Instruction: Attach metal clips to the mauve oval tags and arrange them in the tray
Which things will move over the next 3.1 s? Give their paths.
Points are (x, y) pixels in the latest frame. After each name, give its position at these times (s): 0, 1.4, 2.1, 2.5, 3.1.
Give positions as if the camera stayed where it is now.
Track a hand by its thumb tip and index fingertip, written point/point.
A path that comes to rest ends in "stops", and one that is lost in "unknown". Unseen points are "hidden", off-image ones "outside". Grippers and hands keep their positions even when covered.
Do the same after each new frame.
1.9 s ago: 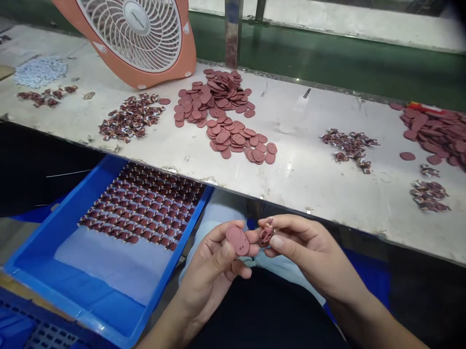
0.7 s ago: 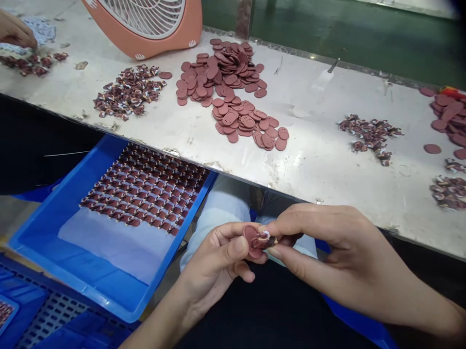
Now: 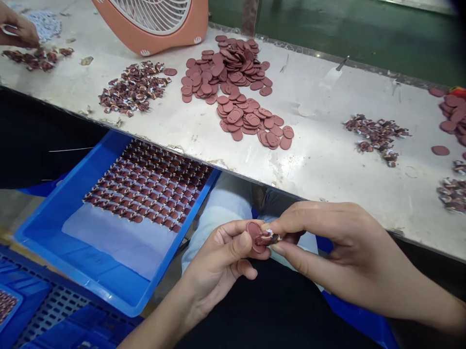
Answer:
mauve oval tag: (256, 237) (254, 239) (252, 241) (252, 238) (245, 231)
small shiny maroon clip: (268, 238) (272, 257) (263, 254) (262, 249) (253, 236)
left hand: (252, 233)/(265, 231) (257, 249)/(260, 224) (254, 245)/(258, 229) (254, 242)/(260, 226) (239, 233)/(260, 228)
right hand: (280, 246)/(263, 245) (291, 257)/(264, 249) (281, 256)/(253, 244) (278, 251)/(255, 240) (260, 243)/(249, 225)

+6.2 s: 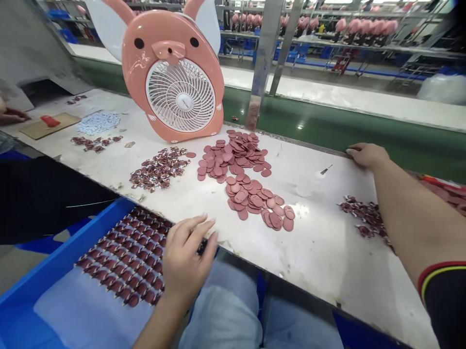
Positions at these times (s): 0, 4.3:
left hand: (210, 232)/(214, 222) outside/(247, 328)

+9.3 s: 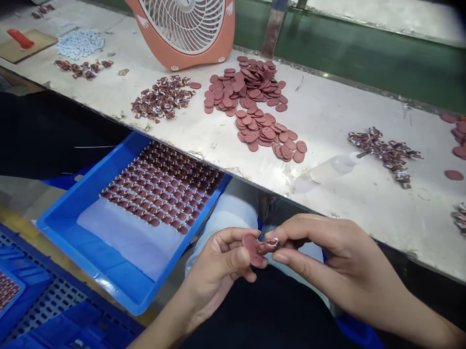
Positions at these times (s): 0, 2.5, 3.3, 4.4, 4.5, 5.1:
mauve oval tag: (254, 250) (252, 257) (244, 242) (214, 206) (211, 208) (159, 234)
small shiny maroon clip: (268, 244) (270, 283) (251, 247) (206, 218) (201, 216) (150, 237)
left hand: (249, 251)/(258, 238) (259, 275)/(256, 245) (240, 241)/(249, 236) (215, 219)/(212, 222) (204, 217)/(202, 220) (157, 234)/(157, 234)
right hand: (277, 254)/(270, 249) (285, 284)/(270, 281) (262, 261)/(248, 235) (221, 226)/(213, 217) (215, 234)/(208, 226) (248, 240)/(243, 241)

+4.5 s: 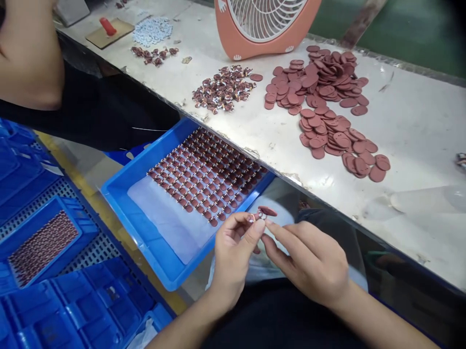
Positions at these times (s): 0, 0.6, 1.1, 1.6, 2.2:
clear glue bottle: (424, 202) (424, 202) (424, 202) (424, 202) outside
mauve oval tag: (267, 211) (192, 219) (193, 215) hidden hidden
small shiny maroon clip: (256, 218) (184, 220) (185, 216) hidden hidden
left hand: (261, 220)/(254, 222) (191, 218)/(190, 218) (192, 215)/(190, 212) (236, 190)/(235, 178) (314, 195)/(337, 195)
right hand: (272, 241)/(267, 232) (305, 257)/(302, 258) (310, 258)/(308, 257) (428, 224)/outside (451, 226)/(444, 207)

